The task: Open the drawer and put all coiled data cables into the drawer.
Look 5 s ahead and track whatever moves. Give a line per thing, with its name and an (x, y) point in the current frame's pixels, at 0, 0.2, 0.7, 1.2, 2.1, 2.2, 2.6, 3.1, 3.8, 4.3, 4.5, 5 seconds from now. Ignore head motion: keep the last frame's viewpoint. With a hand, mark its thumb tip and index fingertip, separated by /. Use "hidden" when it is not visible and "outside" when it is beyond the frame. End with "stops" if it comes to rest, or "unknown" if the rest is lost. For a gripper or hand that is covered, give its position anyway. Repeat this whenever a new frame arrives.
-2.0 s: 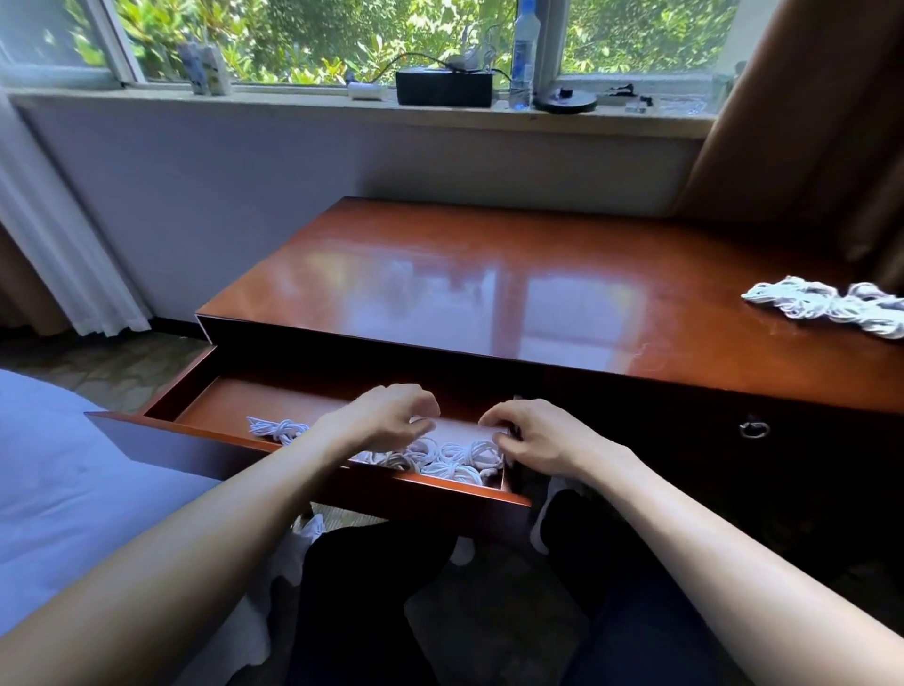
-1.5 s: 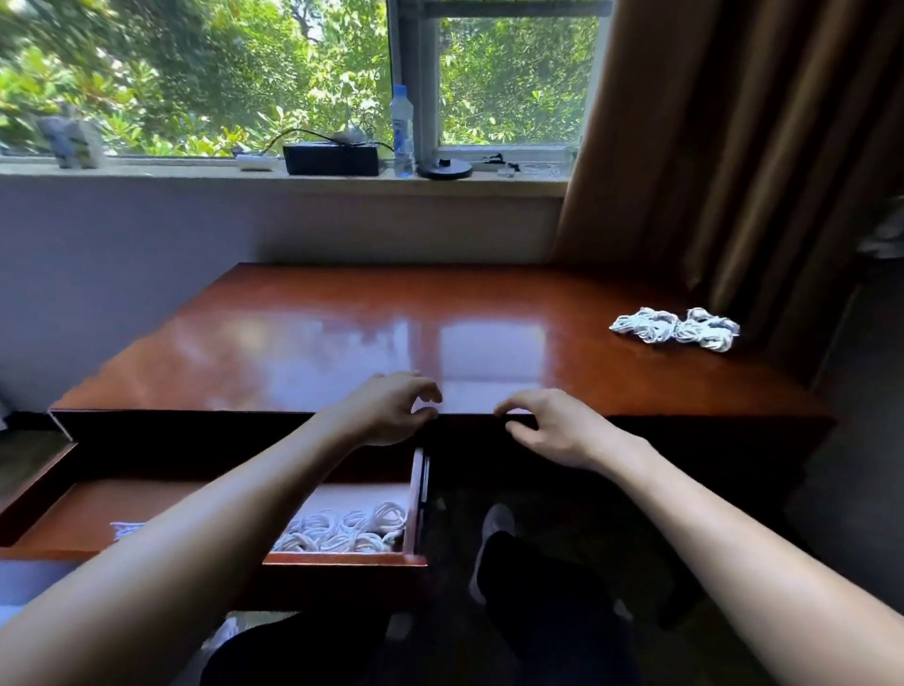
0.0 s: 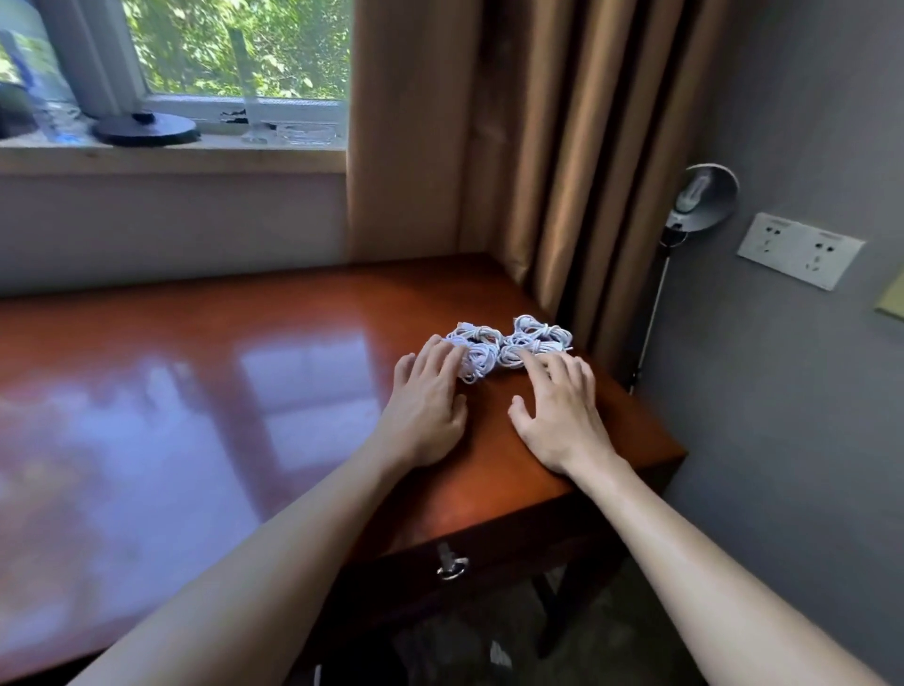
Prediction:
coiled white cable: (469, 365) (456, 372) (458, 396) (342, 472) outside outside outside outside outside hidden hidden hidden
coiled white cable: (525, 356) (523, 373) (520, 392) (416, 511) outside outside outside outside outside hidden hidden hidden
left hand: (455, 398)/(460, 345) (440, 402)/(459, 353) (425, 404)/(445, 391) (336, 502)/(340, 457) outside outside outside outside outside outside outside (262, 522)/(276, 478)
right hand: (515, 397)/(523, 354) (523, 396)/(528, 354) (525, 411)/(526, 387) (437, 534)/(425, 511) outside outside outside outside outside outside outside (389, 484)/(384, 474)

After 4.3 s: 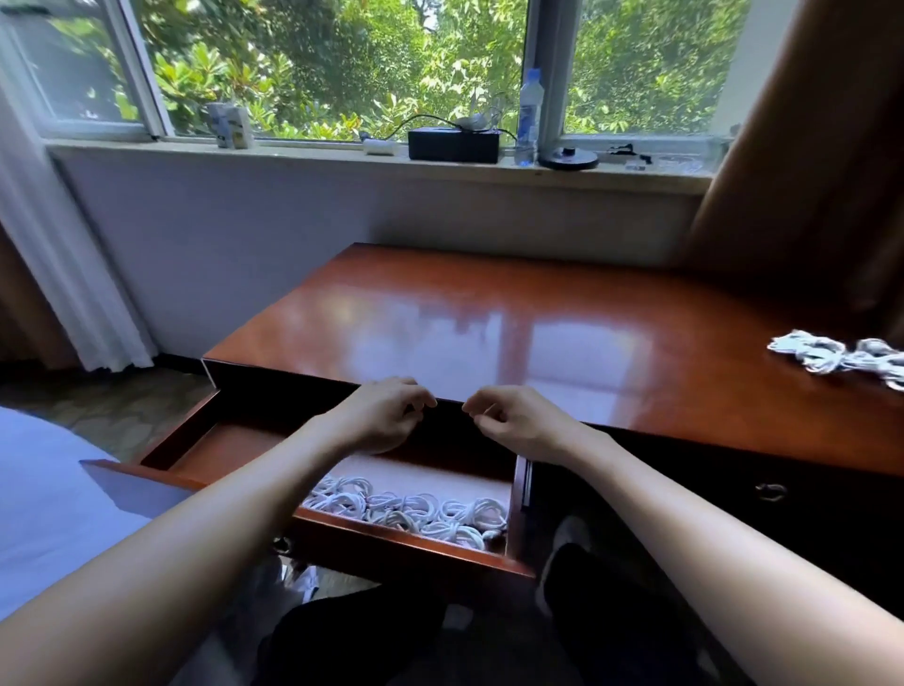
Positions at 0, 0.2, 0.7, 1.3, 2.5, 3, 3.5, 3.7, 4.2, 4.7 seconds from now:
coiled white cable: (808, 353) (808, 353) (808, 353) (808, 353) (803, 367) (723, 387) (542, 409) (470, 414) (404, 457) (417, 480)
coiled white cable: (887, 368) (887, 368) (887, 368) (887, 368) (879, 386) (824, 411) (634, 420) (553, 419) (469, 463) (473, 490)
left hand: (418, 413)/(432, 408) (494, 399)/(506, 386) (665, 394)/(665, 377) (775, 382)/(784, 356) (790, 369)/(801, 358) (718, 389)/(726, 376) (535, 409)/(545, 394) (465, 414)/(471, 400) (405, 452)/(410, 441) (418, 474)/(425, 466)
right hand: (480, 419)/(466, 414) (558, 406)/(543, 400) (756, 401)/(745, 399) (868, 401)/(860, 383) (868, 402)/(887, 390) (824, 437)/(835, 417) (641, 448)/(641, 413) (564, 451)/(562, 415) (488, 483)/(473, 455) (496, 488)/(480, 489)

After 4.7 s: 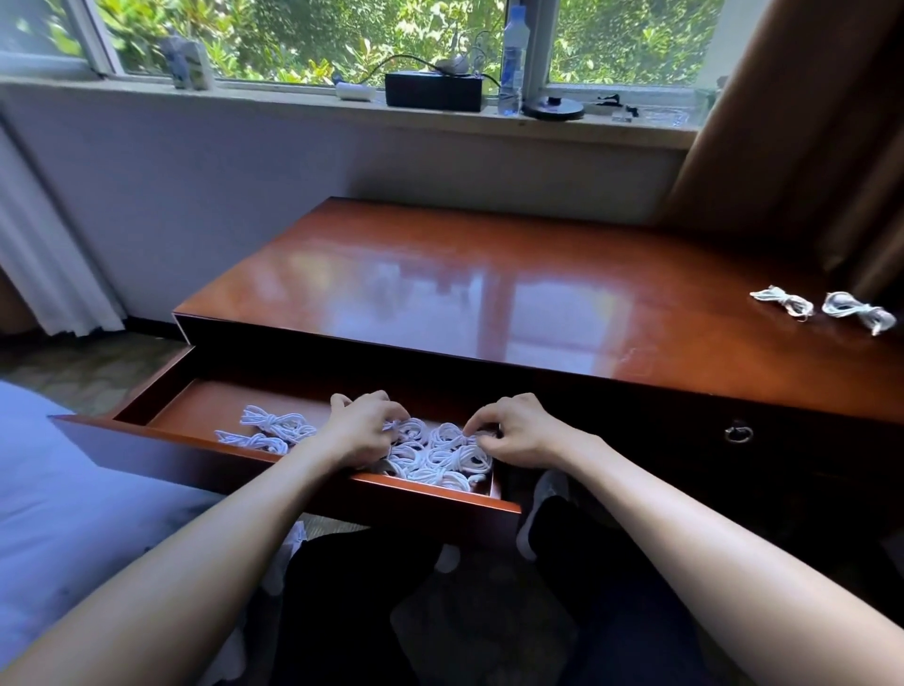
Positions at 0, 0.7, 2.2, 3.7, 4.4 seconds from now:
coiled white cable: (784, 301) (784, 301) (784, 301) (752, 338) (608, 343)
coiled white cable: (859, 311) (859, 311) (859, 311) (831, 348) (700, 348)
left hand: (403, 424)/(411, 417) (442, 398)/(458, 378) (773, 321)/(786, 297) (735, 331)/(757, 325) (613, 348)/(610, 328)
right hand: (482, 435)/(465, 436) (543, 410)/(522, 394) (830, 342)/(841, 313) (820, 350)/(838, 344) (721, 356)/(709, 347)

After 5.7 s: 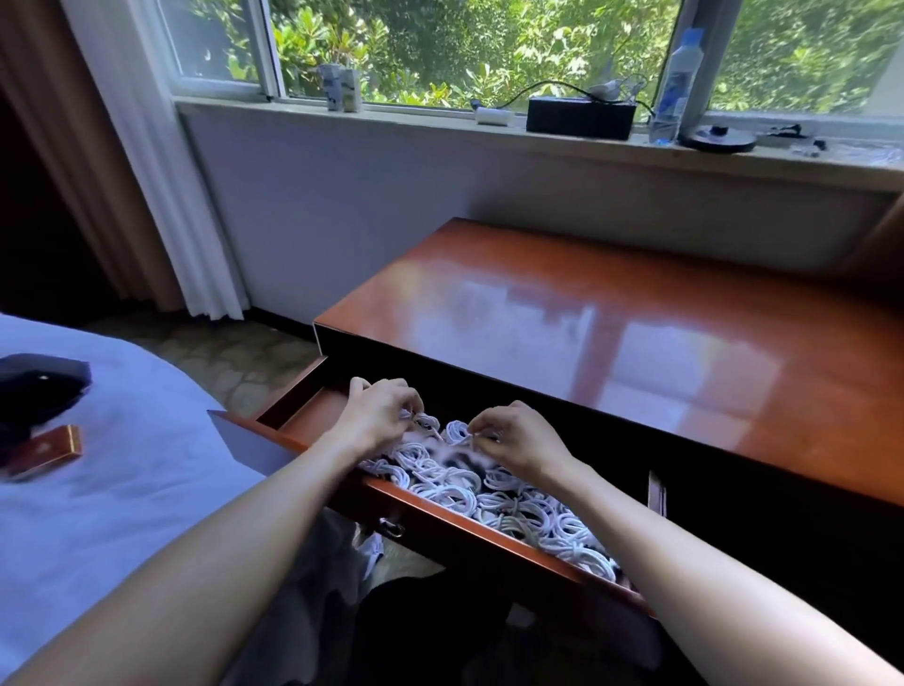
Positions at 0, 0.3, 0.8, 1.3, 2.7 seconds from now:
wooden desk drawer: (431, 502) (431, 502) (431, 502) (431, 502) (453, 429)
coiled white cable: (462, 433) (447, 447) (466, 455) hidden hidden
left hand: (412, 416)/(418, 413) (408, 419)/(415, 417) (405, 419)/(418, 411) (471, 468)/(479, 450) (548, 478)/(580, 392)
right hand: (477, 442)/(468, 433) (455, 454)/(449, 447) (466, 455)/(456, 446) (529, 518)/(527, 483) (613, 505)/(634, 418)

